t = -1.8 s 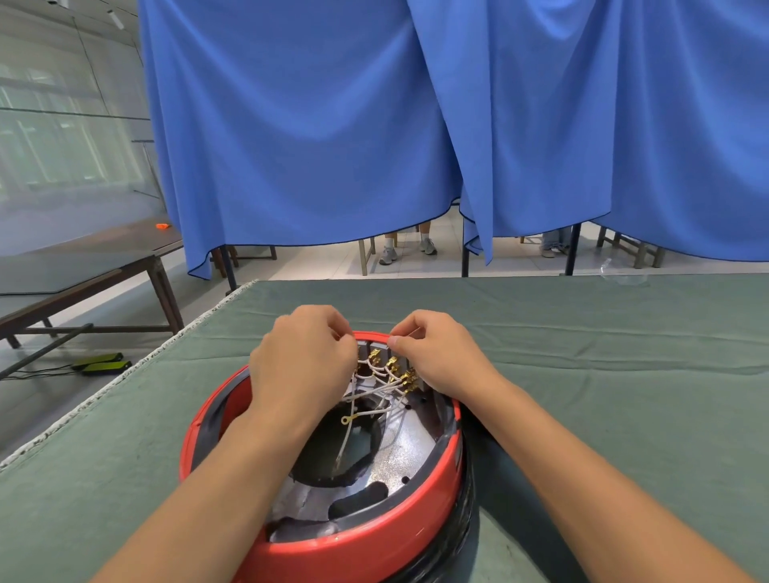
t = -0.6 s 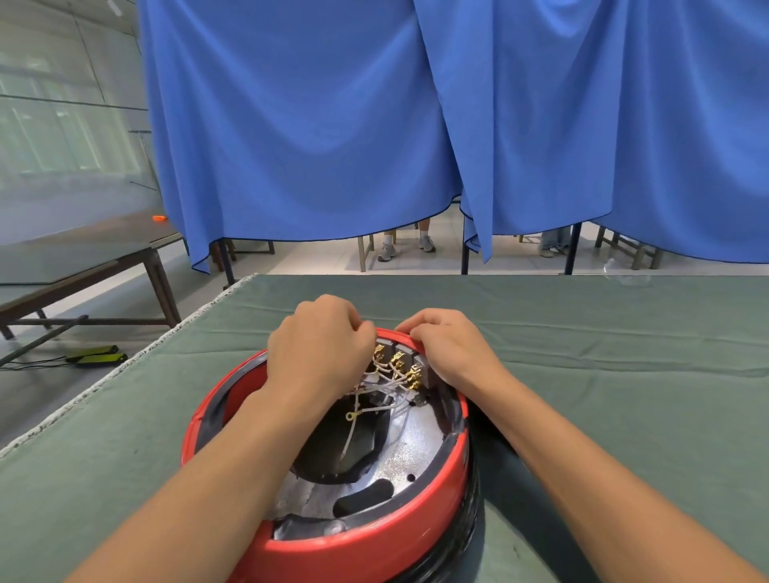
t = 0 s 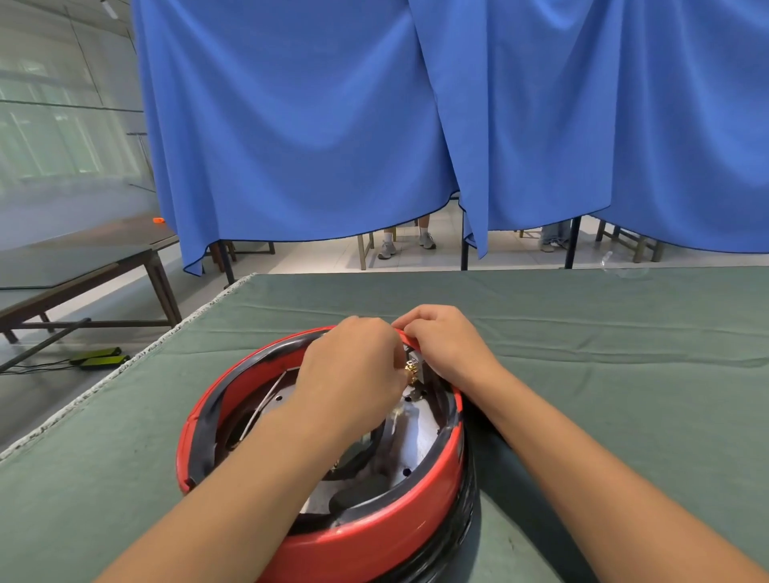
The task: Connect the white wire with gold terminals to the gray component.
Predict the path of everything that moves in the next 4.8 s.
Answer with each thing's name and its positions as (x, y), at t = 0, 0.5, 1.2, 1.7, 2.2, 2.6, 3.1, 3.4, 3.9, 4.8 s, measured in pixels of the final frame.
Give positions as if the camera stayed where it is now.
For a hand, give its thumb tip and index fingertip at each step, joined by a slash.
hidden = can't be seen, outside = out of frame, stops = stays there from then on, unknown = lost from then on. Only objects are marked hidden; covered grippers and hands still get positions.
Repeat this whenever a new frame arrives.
left hand: (396, 356)/(395, 366) (399, 356)/(405, 357) (393, 362)/(399, 366) (389, 358)/(399, 364) (387, 354)/(390, 351) (388, 351)/(390, 344) (387, 347)/(394, 341) (388, 348)/(393, 350) (396, 347)/(399, 352) (388, 353)/(393, 362)
right hand: (411, 331)/(389, 334) (410, 326)/(387, 331) (408, 323)/(387, 330) (407, 322)/(385, 329) (408, 321)/(386, 330) (408, 319)/(386, 328) (405, 321)/(389, 331) (406, 323)/(388, 332) (409, 323)/(387, 331) (401, 326)/(438, 360)

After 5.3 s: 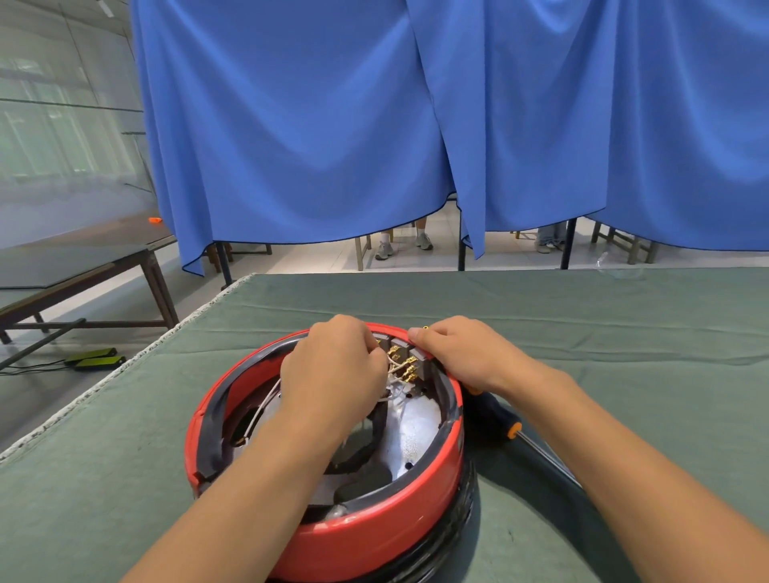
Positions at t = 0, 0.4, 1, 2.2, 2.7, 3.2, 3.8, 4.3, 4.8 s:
round red appliance housing: (329, 453) (329, 454) (332, 460) (330, 455) (327, 463) (323, 469) (334, 468) (297, 501) (337, 502)
white wire with gold terminals: hidden hidden hidden (435, 328) (358, 283) (348, 337) hidden hidden hidden
left hand: (375, 343)/(376, 354) (388, 352)/(364, 382) (370, 345)/(356, 366) (379, 339)/(386, 346) (357, 315)/(381, 319) (328, 328)/(362, 338) (199, 428)/(204, 419) (274, 370)/(321, 348) (312, 364)/(336, 356)
right hand: (404, 325)/(442, 356) (407, 323)/(420, 340) (429, 308)/(432, 342) (483, 340)/(477, 354) (402, 307)/(395, 296) (354, 348)/(339, 336) (350, 336)/(352, 344) (361, 320)/(366, 337) (368, 355)/(375, 369)

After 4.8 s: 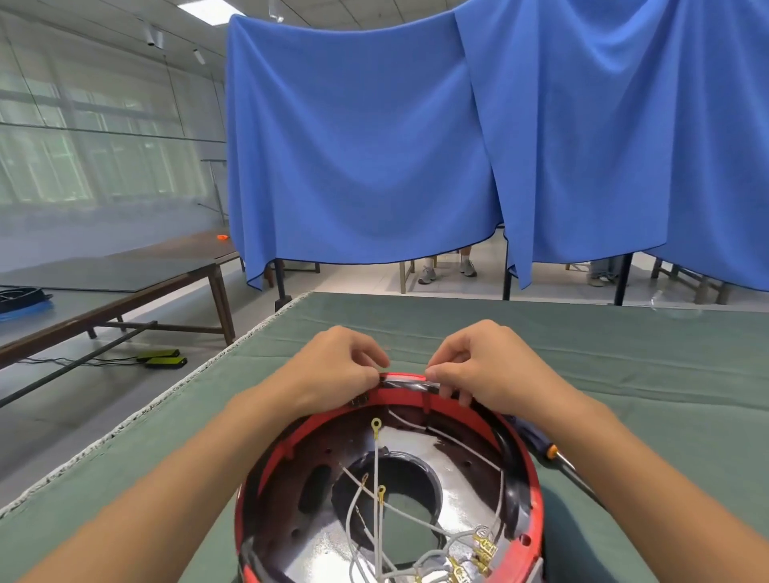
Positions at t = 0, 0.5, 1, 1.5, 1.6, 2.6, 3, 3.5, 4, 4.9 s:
round red appliance housing: (389, 495) (401, 492) (425, 480) (429, 488) (430, 488) (437, 491) (432, 477) (428, 476) (434, 478) (434, 481)
white wire with gold terminals: hidden (401, 378) (444, 377) (432, 379) (433, 379) (405, 389) (392, 377) (401, 383) (394, 387) (391, 384)
left hand: (373, 373)/(392, 368) (380, 386)/(386, 369) (371, 355)/(390, 347) (407, 355)/(416, 349) (407, 354)/(414, 353) (379, 370)/(385, 380) (379, 357)/(366, 387) (379, 354)/(358, 389) (377, 353)/(372, 383) (378, 354)/(368, 388)
right hand: (422, 369)/(428, 382) (414, 380)/(405, 382) (414, 358)/(405, 353) (411, 364)/(408, 349) (411, 362)/(408, 351) (396, 380)/(402, 386) (384, 367)/(394, 369) (397, 373)/(401, 380) (390, 380)/(393, 389) (384, 379)/(390, 387)

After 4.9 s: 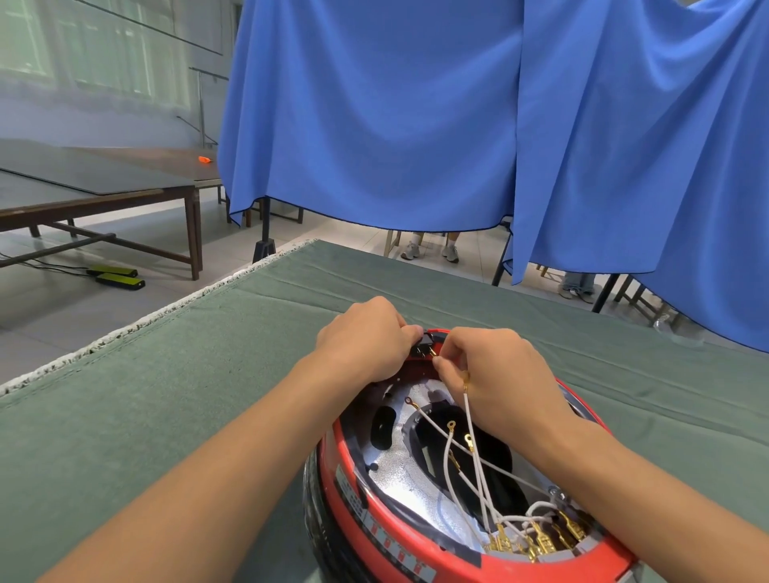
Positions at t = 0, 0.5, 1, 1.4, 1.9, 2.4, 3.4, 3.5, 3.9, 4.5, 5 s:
white wire with gold terminals: (435, 356) (434, 353) (428, 353) (480, 392) (445, 370) (447, 355) (425, 353) (427, 347) (427, 346) (420, 355) (419, 354)
left hand: (423, 320)/(406, 355) (422, 320)/(397, 355) (418, 319)/(393, 347) (415, 322)/(394, 358) (396, 315)/(376, 327) (397, 315)/(377, 338) (397, 313)/(379, 335) (398, 311)/(380, 334) (407, 317)/(384, 348) (407, 312)/(383, 345) (407, 312)/(379, 340)
right hand: (432, 349)/(435, 358) (434, 348)/(438, 353) (423, 342)/(430, 346) (485, 312)/(488, 338) (450, 388)/(429, 388) (446, 398)/(438, 351) (423, 349)/(420, 365) (428, 345)/(421, 360) (421, 344)/(422, 348) stops

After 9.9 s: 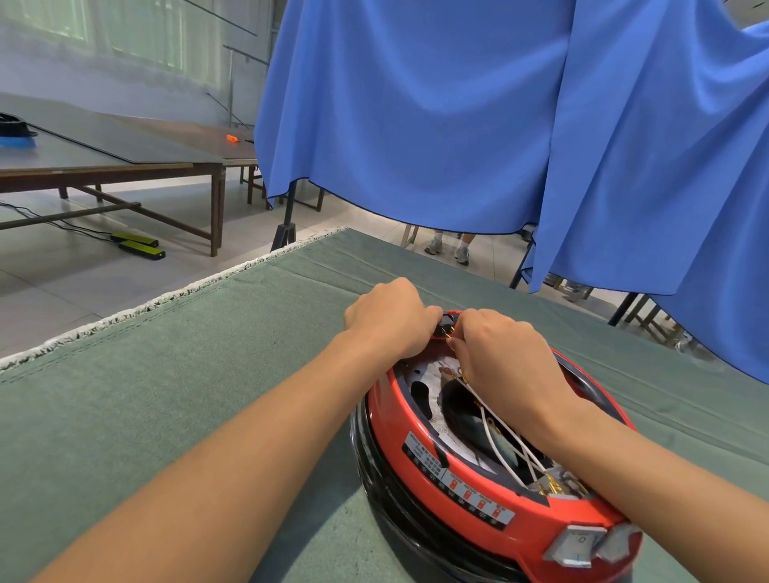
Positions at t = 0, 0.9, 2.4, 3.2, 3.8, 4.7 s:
round red appliance housing: (503, 445) (498, 443) (500, 443) (484, 430) (486, 417) (501, 424)
white wire with gold terminals: (451, 335) hidden (451, 346) (512, 370) (512, 370) hidden
white wire with gold terminals: hidden hidden hidden (563, 357) (549, 356) (506, 305)
left hand: (437, 303)/(414, 325) (432, 300)/(408, 323) (438, 302)/(415, 316) (452, 324)/(468, 319) (445, 319)/(485, 308) (501, 309)/(510, 307)
right hand: (453, 333)/(456, 330) (455, 342)/(450, 329) (454, 325)/(454, 329) (571, 360)/(565, 360) (552, 363)/(559, 368) (514, 309)/(513, 302)

